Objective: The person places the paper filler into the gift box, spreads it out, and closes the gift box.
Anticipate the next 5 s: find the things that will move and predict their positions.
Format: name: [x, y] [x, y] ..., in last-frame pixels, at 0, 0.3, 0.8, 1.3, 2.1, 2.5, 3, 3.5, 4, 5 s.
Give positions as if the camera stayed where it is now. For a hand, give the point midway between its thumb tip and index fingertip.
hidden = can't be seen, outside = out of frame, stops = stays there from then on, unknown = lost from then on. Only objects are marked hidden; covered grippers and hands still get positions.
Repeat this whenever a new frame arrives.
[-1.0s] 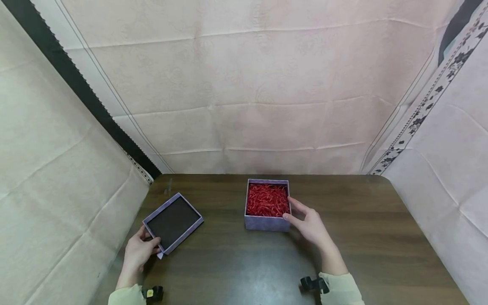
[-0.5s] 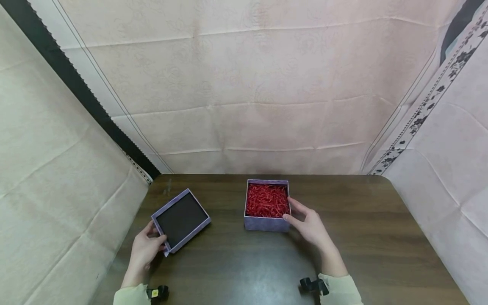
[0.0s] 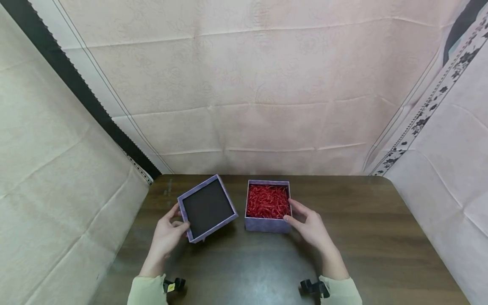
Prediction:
purple gift box lid: [207, 208] [228, 207] [259, 215] [268, 220] [275, 216] [275, 215] [277, 214] [276, 212] [276, 209] [272, 197]
left hand: [182, 213] [203, 208] [232, 211] [241, 213] [243, 210] [245, 209] [245, 209] [244, 207] stops
right hand: [285, 207] [285, 208] [287, 204] [289, 205] [298, 202] [298, 204] [296, 205] [293, 204] [292, 205] [289, 208]

